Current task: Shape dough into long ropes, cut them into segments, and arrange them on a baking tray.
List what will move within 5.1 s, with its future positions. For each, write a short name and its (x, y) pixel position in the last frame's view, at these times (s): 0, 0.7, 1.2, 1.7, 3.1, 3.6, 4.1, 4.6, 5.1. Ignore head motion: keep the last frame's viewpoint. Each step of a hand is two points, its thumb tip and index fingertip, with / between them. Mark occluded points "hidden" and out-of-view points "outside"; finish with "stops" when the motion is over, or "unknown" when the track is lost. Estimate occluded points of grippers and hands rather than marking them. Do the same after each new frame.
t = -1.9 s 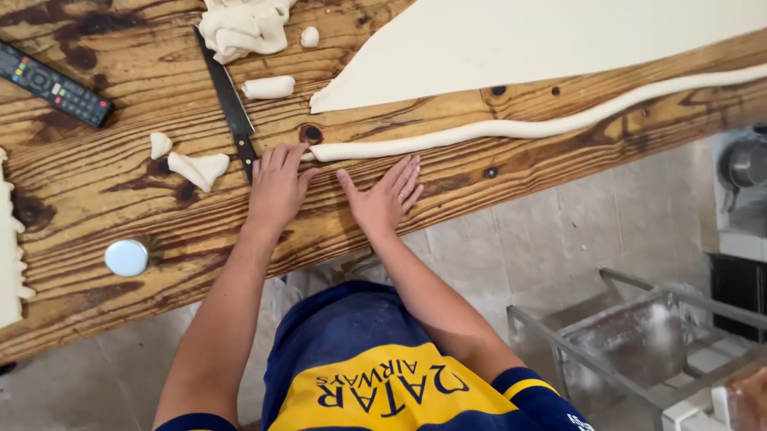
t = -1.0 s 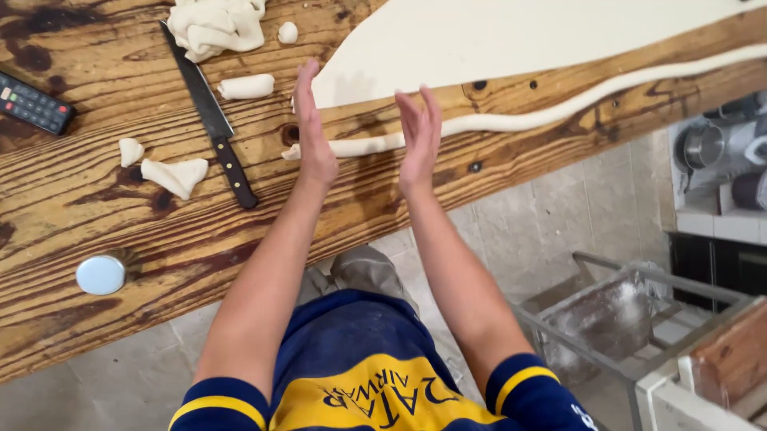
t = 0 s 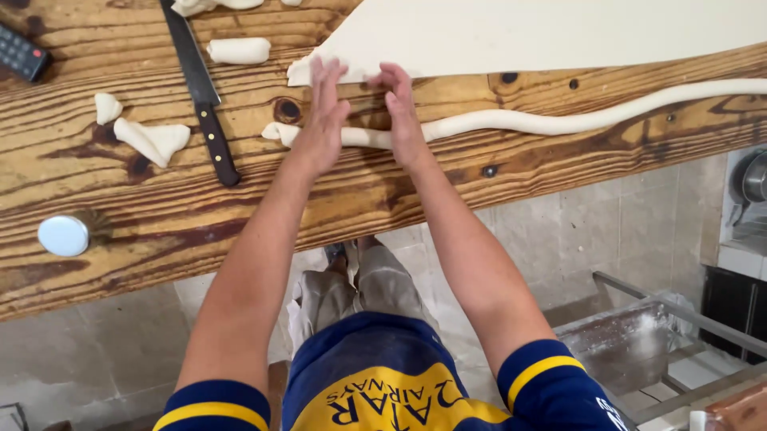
long dough rope: (527, 123) (557, 91) (576, 100) (596, 95) (696, 101) (696, 101) (696, 101) (696, 101) outside
tapered dough segment: hidden hidden hidden hidden (364, 185) (373, 174) (380, 196) (362, 194) (323, 132)
small twisted dough end scrap: hidden (282, 117) (287, 150) (287, 144) (289, 76) stops
left hand: (345, 107)/(347, 73) (347, 75)/(342, 17) (349, 120)/(341, 65) (345, 110)/(336, 58) (352, 197)/(362, 174) (374, 176)/(379, 143) (380, 205)/(377, 167) (351, 199)/(355, 183) (466, 131)/(470, 104)
right hand: (392, 97)/(381, 66) (390, 80)/(390, 35) (388, 137)/(390, 90) (389, 127)/(387, 83) (380, 204)/(372, 175) (372, 187)/(369, 150) (379, 213)/(384, 172) (407, 214)/(409, 180) (535, 141)/(544, 106)

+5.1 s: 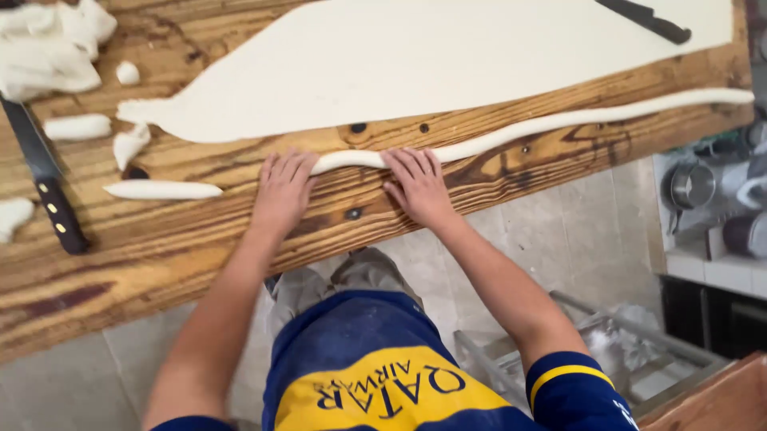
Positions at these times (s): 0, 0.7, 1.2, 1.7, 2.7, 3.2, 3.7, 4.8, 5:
long dough rope: (527, 128) (528, 119) (484, 139) (472, 148) (492, 142) (501, 141) (502, 145) (552, 121) (552, 121)
left hand: (317, 182)/(315, 158) (305, 203)/(299, 184) (289, 203)/(283, 183) (263, 206)/(263, 186) (301, 185)/(298, 163) (289, 189)/(295, 164) (277, 182)/(283, 156) (274, 219)/(272, 199) (267, 189)/(257, 155)
right hand: (384, 187)/(384, 155) (404, 182)/(406, 152) (313, 226)/(374, 194) (276, 208)/(360, 192) (333, 148)/(335, 113) (340, 174)/(344, 139) (342, 174)/(350, 141) (319, 209)/(307, 190) (300, 185)/(291, 149)

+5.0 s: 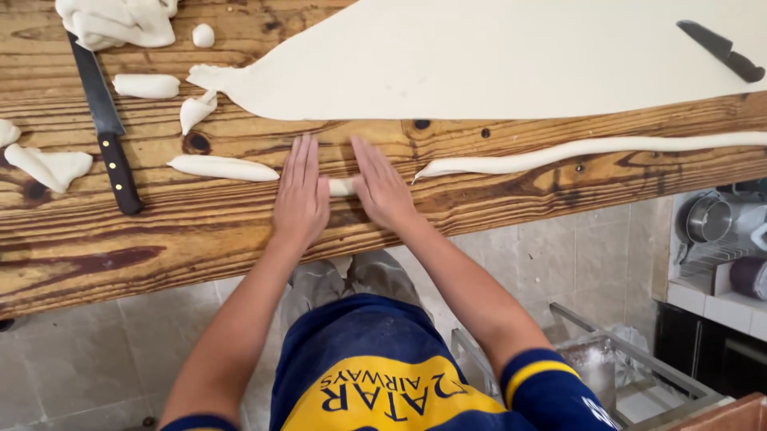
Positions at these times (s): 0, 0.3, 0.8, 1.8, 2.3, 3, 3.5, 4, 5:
tapered dough segment: (342, 187) (345, 202) (347, 189) outside hidden hidden hidden hidden hidden
left hand: (321, 178)/(317, 142) (336, 216)/(334, 182) (348, 191)/(342, 160) outside unknown
right hand: (355, 178)/(352, 141) (352, 214)/(351, 176) (350, 183)/(344, 157) outside unknown

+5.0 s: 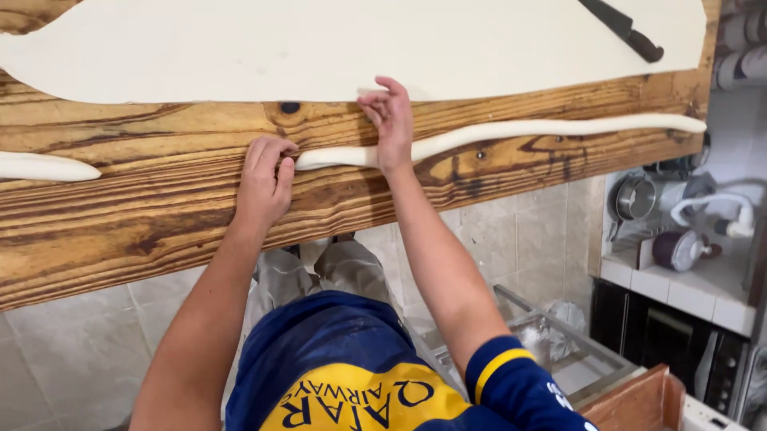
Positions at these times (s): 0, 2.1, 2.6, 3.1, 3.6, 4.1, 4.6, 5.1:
long dough rope: (497, 129) (369, 123) (339, 139) (365, 120) (537, 131) (548, 121) stops
tapered dough segment: hidden hidden hidden hidden (334, 145) (321, 162) (324, 177) (329, 175)
left hand: (288, 155)/(296, 147) (298, 178)/(302, 138) (303, 176)/(306, 135) (311, 167)/(300, 127) (326, 173)/(312, 142) (322, 176)/(313, 137) (311, 195)/(303, 167) (313, 199)/(306, 170)
right hand: (397, 96)/(381, 81) (383, 83)/(384, 51) unknown

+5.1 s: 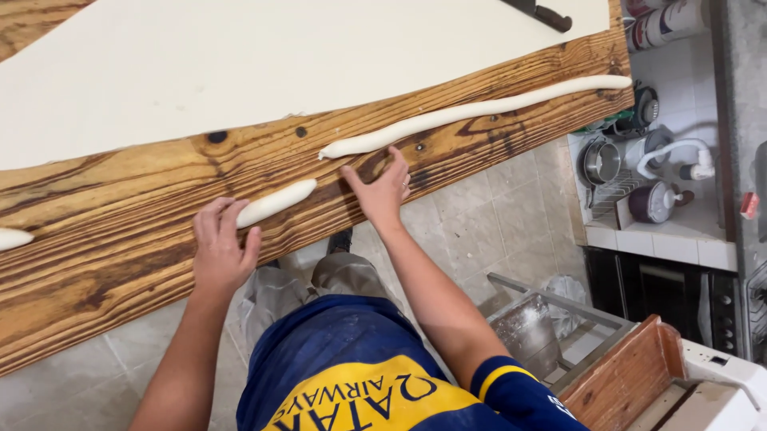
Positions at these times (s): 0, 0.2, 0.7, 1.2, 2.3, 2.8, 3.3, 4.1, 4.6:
long dough rope: (475, 109) (478, 106) (477, 108) (476, 106) (482, 109) (523, 97) stops
tapered dough segment: hidden hidden hidden hidden hidden (375, 149) (372, 159) (386, 164) (387, 164)
left hand: (258, 230)/(245, 203) (253, 224)/(238, 199) (391, 171)/(379, 138) (373, 152)/(360, 129) (362, 154)/(349, 128) (367, 169)/(359, 143) (361, 177)/(354, 154) (375, 176)/(356, 150) (366, 180)/(365, 160)
right hand: (342, 169)/(391, 148) (412, 86)/(406, 71) (399, 130)/(390, 99) (409, 121)/(398, 94) (405, 137)/(408, 101) (394, 147)/(384, 119) (392, 166)/(382, 145) (401, 173)/(388, 142) (407, 169)/(410, 133)

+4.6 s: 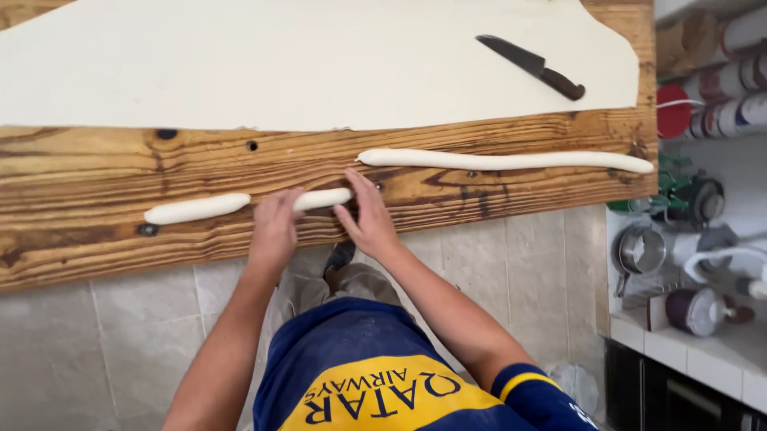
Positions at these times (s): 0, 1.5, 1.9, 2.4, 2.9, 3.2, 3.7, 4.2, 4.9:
long dough rope: (506, 162) (508, 160) (504, 153) (504, 157) (497, 163) (500, 153) (556, 150) stops
tapered dough segment: (318, 199) (296, 183) stops
left hand: (300, 210)/(303, 189) (399, 170)/(393, 142) (377, 163)/(376, 140) (382, 175)/(380, 152) (373, 175)/(376, 152) (374, 162)/(377, 144) (382, 174)/(378, 151) (382, 174)/(375, 153) (392, 167)/(382, 151)
right hand: (335, 208)/(346, 172) (451, 134)/(440, 120) (438, 112)/(442, 86) (426, 129)/(439, 96) (429, 142)/(454, 112) (442, 155)/(453, 135) (434, 158)/(446, 129) (454, 195)/(485, 178) (549, 128)/(543, 116)

